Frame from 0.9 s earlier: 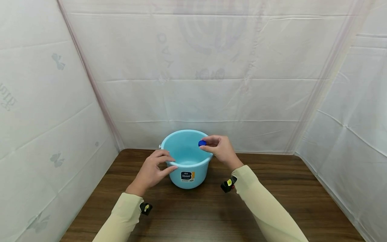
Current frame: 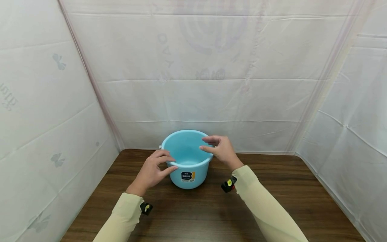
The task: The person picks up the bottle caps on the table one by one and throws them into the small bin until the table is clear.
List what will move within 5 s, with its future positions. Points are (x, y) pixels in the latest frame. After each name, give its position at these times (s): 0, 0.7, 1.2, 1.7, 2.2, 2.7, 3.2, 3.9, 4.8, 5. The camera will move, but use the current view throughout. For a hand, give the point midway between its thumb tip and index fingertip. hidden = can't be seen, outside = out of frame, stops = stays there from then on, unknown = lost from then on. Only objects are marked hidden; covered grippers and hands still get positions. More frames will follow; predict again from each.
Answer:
right hand: (197, 144) (199, 144) (206, 146) (212, 153) (219, 163) (222, 171) (224, 177) (225, 183) (226, 187) (226, 187)

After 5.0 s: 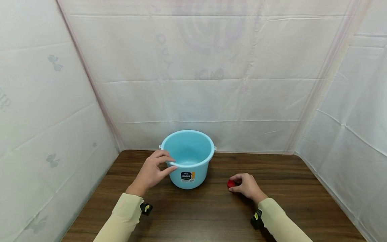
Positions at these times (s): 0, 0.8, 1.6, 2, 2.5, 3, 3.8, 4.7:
red bottle cap: (231, 184) (229, 182) (227, 169) (227, 162) (224, 155) (219, 151) (208, 146) (201, 143)
right hand: (225, 186) (223, 184) (221, 171) (220, 164) (218, 157) (213, 153) (202, 147) (195, 145)

